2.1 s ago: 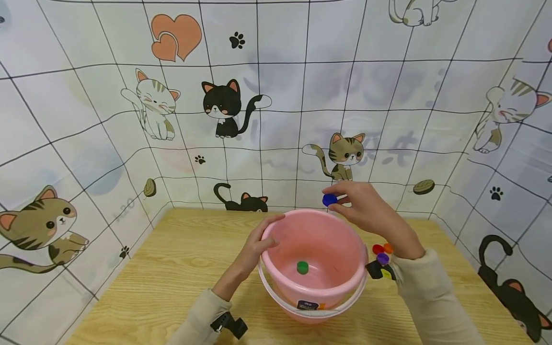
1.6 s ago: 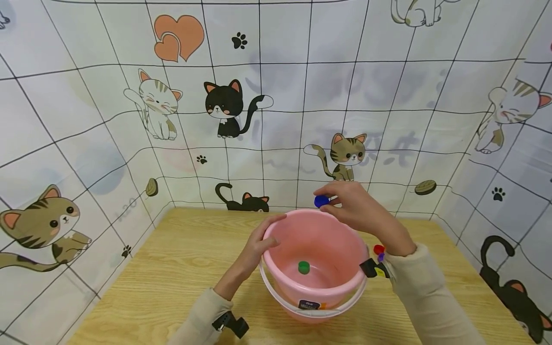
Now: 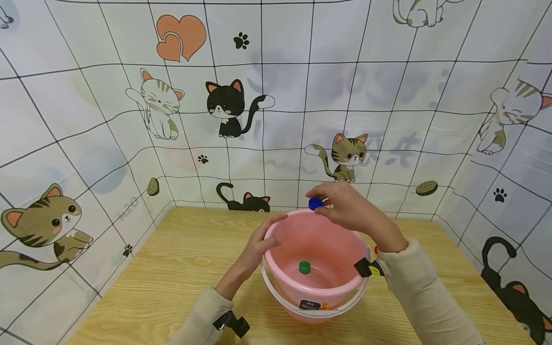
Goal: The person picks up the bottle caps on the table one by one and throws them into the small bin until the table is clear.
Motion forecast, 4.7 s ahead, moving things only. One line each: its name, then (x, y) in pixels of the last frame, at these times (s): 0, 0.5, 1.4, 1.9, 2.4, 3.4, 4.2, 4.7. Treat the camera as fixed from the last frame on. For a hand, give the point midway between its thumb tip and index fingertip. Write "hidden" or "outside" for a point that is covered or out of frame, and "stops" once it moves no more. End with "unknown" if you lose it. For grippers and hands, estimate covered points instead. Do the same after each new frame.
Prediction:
blue bottle cap: (316, 204) (315, 204) (313, 205) (305, 262) stops
right hand: (315, 205) (314, 206) (312, 206) (313, 206) (316, 206) (344, 207) (365, 219) (372, 230)

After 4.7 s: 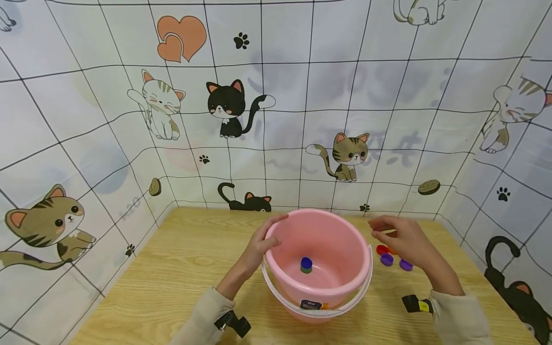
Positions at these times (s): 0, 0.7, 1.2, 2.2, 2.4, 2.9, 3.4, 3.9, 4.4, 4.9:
right hand: (373, 229) (379, 238) (381, 240) (391, 245) (394, 246) (401, 248) (407, 250) (407, 256) (407, 259) (404, 261)

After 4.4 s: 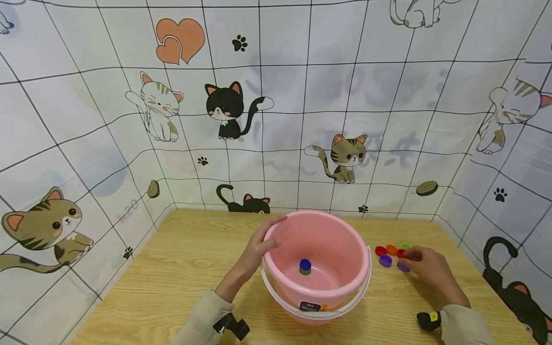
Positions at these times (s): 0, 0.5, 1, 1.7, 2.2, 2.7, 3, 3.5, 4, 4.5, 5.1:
purple bottle cap: (404, 266) (404, 263) (404, 264) (404, 263) (405, 262) (404, 261) (404, 261) (405, 260) (405, 258) stops

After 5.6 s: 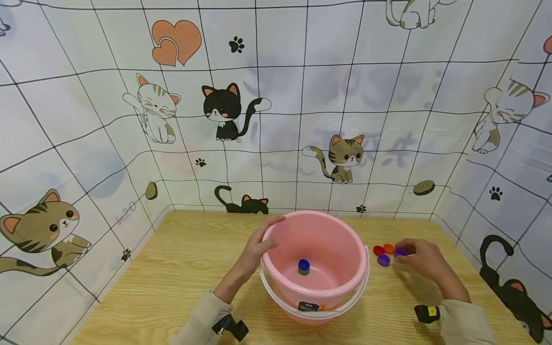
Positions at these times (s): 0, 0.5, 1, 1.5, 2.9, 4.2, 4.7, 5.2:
purple bottle cap: (401, 252) (400, 252) (399, 251) (398, 250) (395, 249) (393, 247) stops
right hand: (399, 253) (398, 252) (397, 252) (396, 252) (393, 251) (391, 250) stops

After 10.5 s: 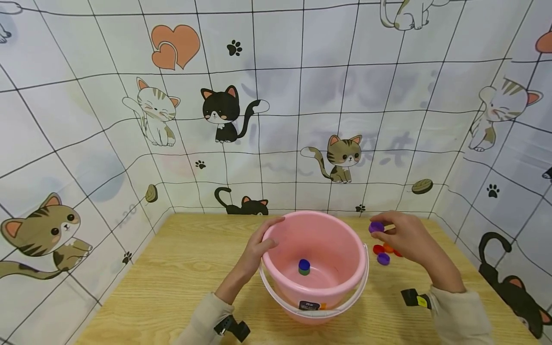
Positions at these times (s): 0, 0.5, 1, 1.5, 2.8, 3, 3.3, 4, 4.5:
purple bottle cap: (377, 227) (362, 216) (351, 208) (341, 204) (322, 202) (320, 202) (319, 202) stops
right hand: (374, 229) (360, 219) (349, 210) (339, 207) (321, 204) (319, 204) (316, 206) stops

